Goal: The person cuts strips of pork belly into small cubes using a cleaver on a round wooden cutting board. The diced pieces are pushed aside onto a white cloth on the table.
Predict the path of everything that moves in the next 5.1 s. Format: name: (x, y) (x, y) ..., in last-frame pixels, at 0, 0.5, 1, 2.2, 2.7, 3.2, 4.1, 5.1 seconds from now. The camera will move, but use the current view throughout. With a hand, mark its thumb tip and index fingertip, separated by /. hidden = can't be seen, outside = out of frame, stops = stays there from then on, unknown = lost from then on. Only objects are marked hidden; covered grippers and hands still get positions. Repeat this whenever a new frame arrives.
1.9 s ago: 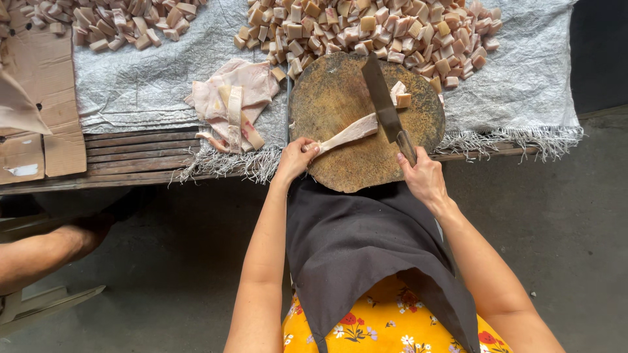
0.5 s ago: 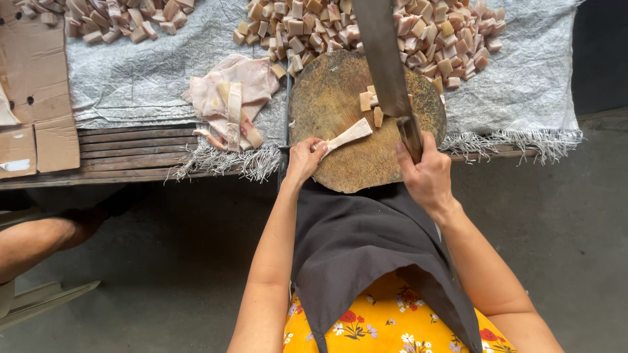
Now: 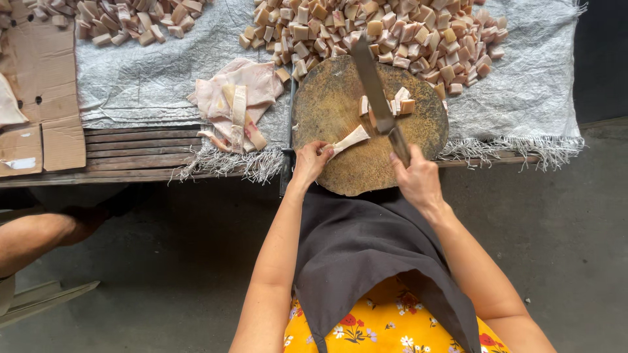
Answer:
cleaver with wooden handle: (376, 93) (367, 112) (355, 125) (376, 94) (379, 121) (366, 126) (344, 140) (354, 144)
left hand: (331, 150)/(328, 146) (335, 145)/(331, 140) (338, 140)/(333, 136) (355, 142)/(352, 133) (346, 135)/(348, 138) (352, 137)/(351, 137) (343, 147)/(341, 132) (216, 153)/(212, 153)
right hand: (394, 156)/(401, 155) (386, 163)/(396, 163) (377, 172)/(387, 171) (393, 167)/(401, 167) (393, 175)/(399, 174) (386, 183)/(392, 181) (372, 185)/(384, 181) (380, 190)/(391, 183)

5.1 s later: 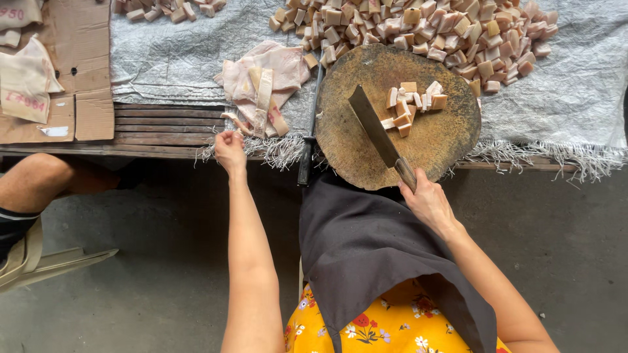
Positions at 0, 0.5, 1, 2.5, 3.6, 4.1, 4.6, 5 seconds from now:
cleaver with wooden handle: (378, 132) (388, 121) (422, 116) (460, 84) (425, 115) (425, 109) (396, 102) (424, 55)
straight white pork belly strip: (263, 100) (263, 100) (263, 100) (263, 100) (302, 93) (370, 120) stops
small bunch of diced pork cubes: (411, 104) (411, 104) (411, 104) (411, 104) (455, 102) (444, 97) stops
left hand: (237, 132)/(233, 131) (253, 120)/(253, 111) (381, 133)/(381, 130) (395, 132)/(385, 110) (302, 101)/(304, 96) (343, 131)/(341, 126) stops
right hand: (401, 182)/(413, 176) (406, 178)/(414, 174) (428, 172)/(440, 171) (448, 152)/(451, 155) (433, 171)/(444, 173) (436, 163)/(445, 163) (409, 148)/(423, 140) (428, 145)/(436, 142)

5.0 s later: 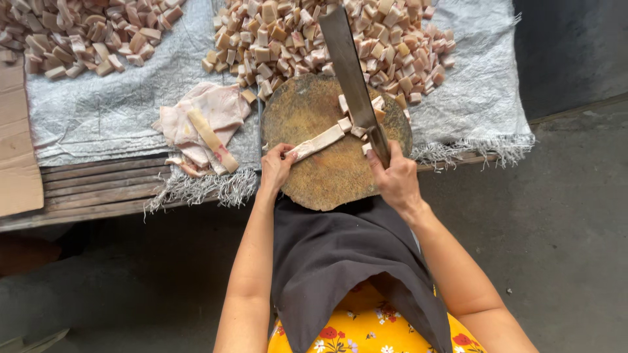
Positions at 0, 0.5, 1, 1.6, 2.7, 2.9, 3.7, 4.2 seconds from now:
cleaver with wooden handle: (352, 78) (355, 106) (343, 119) (336, 121) (326, 139) (327, 130) (348, 145) (366, 127)
left hand: (295, 151)/(291, 146) (296, 154)/(292, 148) (304, 149)/(301, 143) (308, 148)/(306, 143) (312, 142)/(312, 138) (319, 146)/(317, 141) (231, 153)/(214, 149) (207, 119)/(212, 121)
right hand: (371, 156)/(378, 152) (372, 157)/(382, 155) (365, 165)/(373, 167) (358, 166)/(367, 167) (348, 182)/(361, 176) (353, 176)/(364, 176) (373, 188)/(382, 182) (382, 178)/(393, 178)

